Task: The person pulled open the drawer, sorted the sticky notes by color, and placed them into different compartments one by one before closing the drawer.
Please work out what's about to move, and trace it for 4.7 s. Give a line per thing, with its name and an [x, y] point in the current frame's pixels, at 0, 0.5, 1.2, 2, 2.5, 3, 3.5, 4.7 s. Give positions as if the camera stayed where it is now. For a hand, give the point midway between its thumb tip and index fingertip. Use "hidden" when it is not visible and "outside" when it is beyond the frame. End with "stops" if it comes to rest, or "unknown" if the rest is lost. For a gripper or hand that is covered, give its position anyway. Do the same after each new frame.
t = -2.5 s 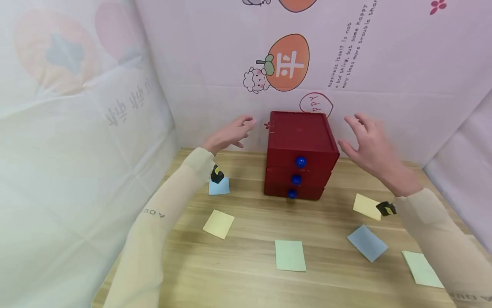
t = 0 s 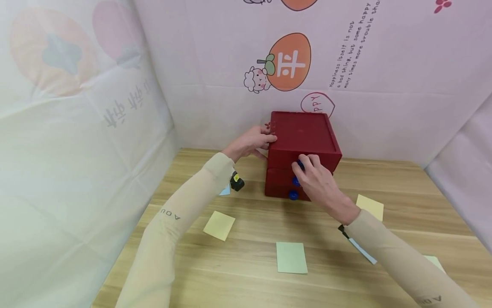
red drawer with blue knob: [303, 163] [304, 164] [305, 169] [306, 173] [306, 176] stops
right hand: [303, 169] [303, 172] [304, 179] [306, 189] [306, 199] [307, 203] [318, 182] [371, 182]

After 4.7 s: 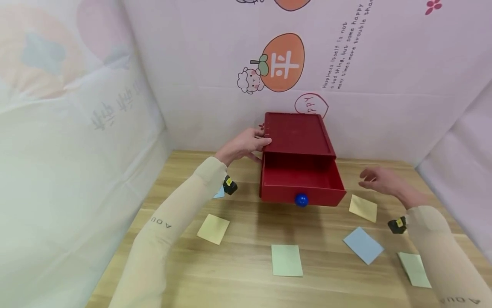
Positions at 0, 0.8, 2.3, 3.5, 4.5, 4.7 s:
yellow sticky note pad: [363, 208] [362, 208] [361, 207] [362, 158] [338, 142] [331, 146]
right hand: [365, 183] [362, 199] [367, 198] [372, 150] [352, 136] [344, 139]

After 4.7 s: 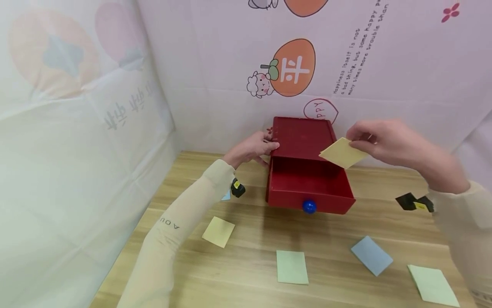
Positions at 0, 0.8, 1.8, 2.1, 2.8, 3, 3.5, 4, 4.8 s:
yellow sticky note pad: [343, 153] [326, 177] [327, 187] [321, 190] stops
left hand: [283, 145] [283, 145] [283, 145] [283, 145] [282, 143] [283, 144] [282, 143] [272, 146] [258, 185]
right hand: [355, 146] [330, 169] [325, 183] [323, 181] [328, 160] [332, 153] [341, 141] stops

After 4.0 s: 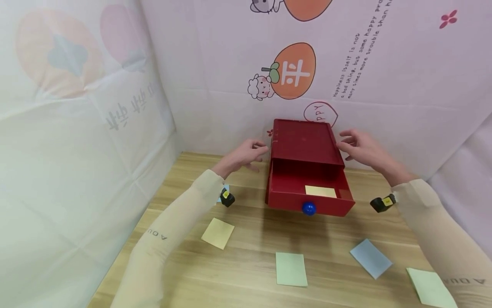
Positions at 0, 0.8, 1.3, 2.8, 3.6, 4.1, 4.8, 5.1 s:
yellow sticky note pad: [218, 234] [218, 234] [218, 234] [219, 234] [221, 233] [228, 218] [235, 188] [240, 178]
left hand: [272, 148] [258, 187] [248, 201] [231, 229] [230, 223] [237, 207] [243, 177] [246, 167]

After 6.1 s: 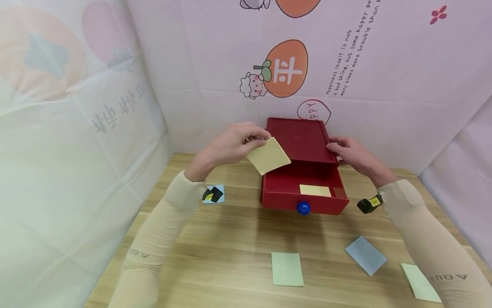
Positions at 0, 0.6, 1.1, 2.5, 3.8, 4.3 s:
yellow sticky note pad: [268, 156] [284, 173] [283, 184] [284, 186] [278, 181] [278, 181]
left hand: [272, 143] [294, 161] [296, 175] [296, 178] [312, 208] [311, 217]

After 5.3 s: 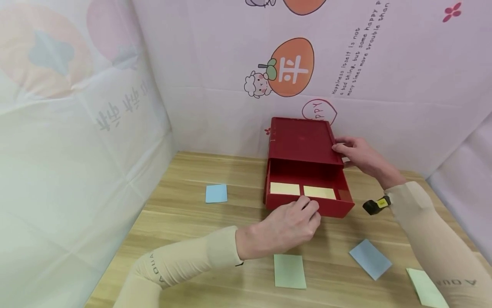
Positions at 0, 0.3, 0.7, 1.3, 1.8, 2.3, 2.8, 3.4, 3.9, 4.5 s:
red drawer with blue knob: [309, 192] [309, 192] [308, 189] [308, 188] [306, 184] [306, 179] [304, 176] [305, 173] stops
left hand: [316, 216] [314, 216] [310, 212] [311, 210] [310, 203] [311, 193] [311, 187] [311, 185] [311, 181] [311, 179]

